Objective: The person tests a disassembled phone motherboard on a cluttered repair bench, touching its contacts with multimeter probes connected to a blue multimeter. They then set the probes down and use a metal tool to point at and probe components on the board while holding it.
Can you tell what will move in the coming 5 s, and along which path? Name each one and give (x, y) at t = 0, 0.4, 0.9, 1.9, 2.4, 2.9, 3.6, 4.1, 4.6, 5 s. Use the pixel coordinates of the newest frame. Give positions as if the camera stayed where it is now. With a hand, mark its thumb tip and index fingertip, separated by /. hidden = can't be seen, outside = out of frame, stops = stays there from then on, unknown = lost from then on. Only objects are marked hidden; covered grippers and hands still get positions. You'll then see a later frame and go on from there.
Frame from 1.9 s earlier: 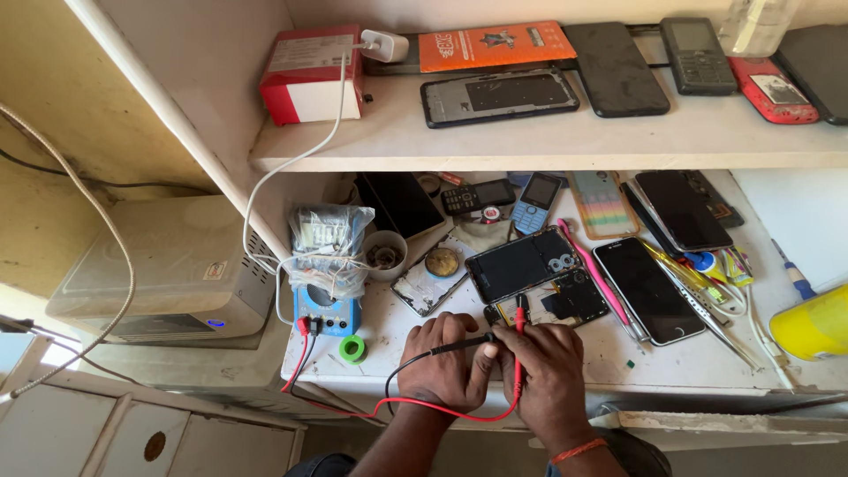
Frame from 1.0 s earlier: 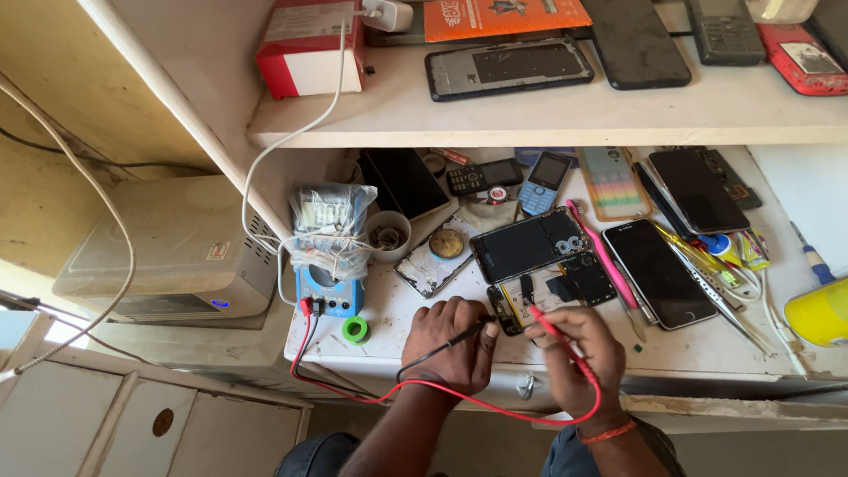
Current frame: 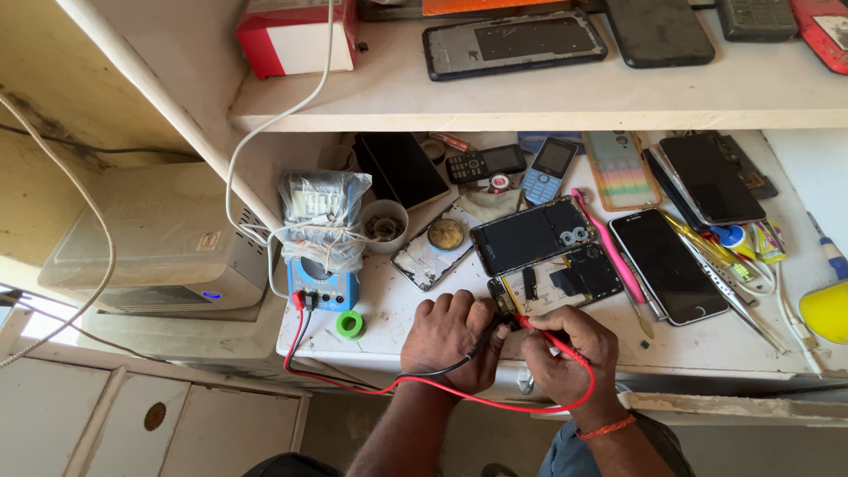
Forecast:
red multimeter probe: (551, 339) (551, 341) (549, 342) (546, 342) (551, 340) (543, 335) (556, 334) (529, 323) (536, 320) (538, 316)
left hand: (504, 332)/(488, 311) (504, 334)/(490, 314) (505, 336)/(494, 317) (505, 340)/(494, 322) (504, 339)/(492, 321) (503, 340)/(491, 322) (505, 337)/(490, 318) (517, 352)/(487, 327) (322, 278)/(316, 291) (321, 261)/(317, 278)
right hand: (535, 330)/(536, 321) (536, 330)/(536, 322) (535, 331)/(537, 325) (534, 332)/(535, 326) (535, 329)/(536, 323) (526, 326)/(528, 316) (541, 323)/(543, 312) (519, 345)/(512, 320) (513, 341)/(517, 322) (516, 338)/(520, 321)

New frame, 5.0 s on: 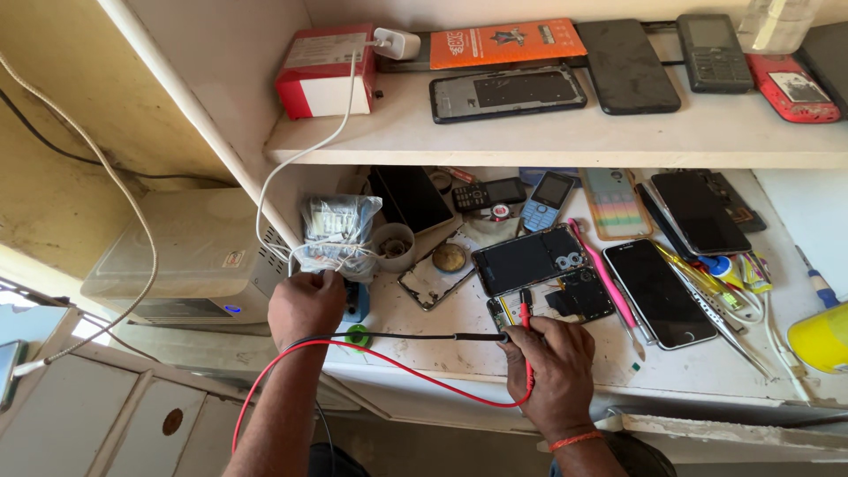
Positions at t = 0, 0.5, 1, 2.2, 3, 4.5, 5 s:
red multimeter probe: (525, 325) (526, 325) (527, 325) (558, 350) (550, 350) (549, 351) (554, 337)
left hand: (332, 271)/(328, 287) (330, 271)/(326, 285) (510, 357)/(497, 327) (493, 336)/(485, 321) (489, 340)/(478, 335) (488, 347)/(481, 338) (485, 337)/(479, 325)
right hand: (505, 345)/(508, 329) (505, 345)/(509, 328) (512, 351)/(509, 327) (545, 345)/(543, 328) (535, 347)/(533, 330) (533, 346)/(530, 329) (538, 331)/(536, 314)

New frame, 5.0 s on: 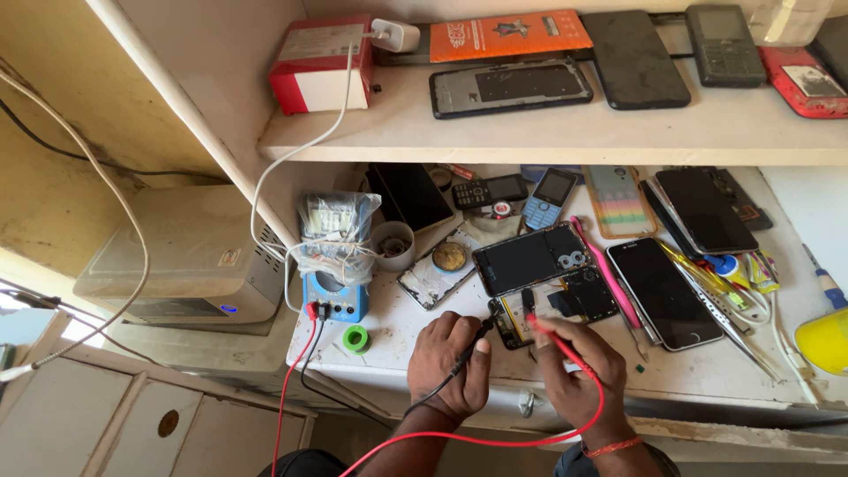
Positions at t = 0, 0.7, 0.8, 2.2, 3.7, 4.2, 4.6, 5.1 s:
red multimeter probe: (558, 342) (517, 323) (517, 323) (536, 340) (533, 342) (534, 342) (539, 346) (540, 347)
right hand: (542, 335)/(540, 318) (504, 345)/(498, 324) (504, 347)/(499, 325) (524, 336)/(519, 320) (519, 339)/(515, 323) (520, 339)/(517, 324) (530, 341)/(526, 331) (529, 341)/(524, 331)

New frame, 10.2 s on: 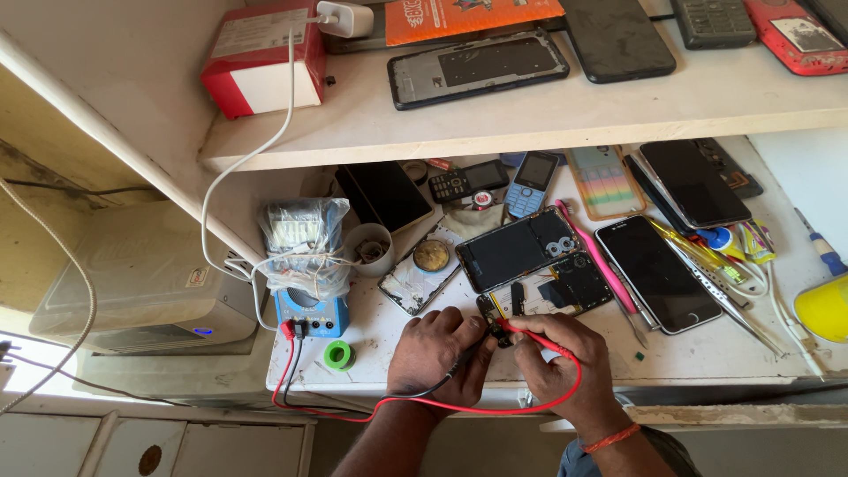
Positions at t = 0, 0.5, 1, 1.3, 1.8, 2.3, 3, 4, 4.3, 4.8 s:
red multimeter probe: (537, 338) (537, 338) (539, 337) (582, 315) (566, 327) (583, 353) (573, 344) stops
black multimeter probe: (466, 352) (466, 352) (467, 352) (472, 352) (466, 355) (472, 368) (485, 373) (482, 369) stops
left hand: (492, 346)/(482, 332) (491, 346)/(481, 334) (494, 346)/(484, 333) (493, 345)/(482, 332) (492, 342)/(481, 328) (495, 353)/(488, 336) (510, 359)/(500, 336) (502, 355)/(494, 338) (504, 354)/(494, 338) (500, 347)/(489, 334)
right hand: (524, 335)/(516, 320) (524, 336)/(516, 320) (527, 335)/(519, 319) (570, 311)/(566, 290) (565, 326)/(559, 299) (563, 346)/(554, 335) (553, 339)/(544, 328) stops

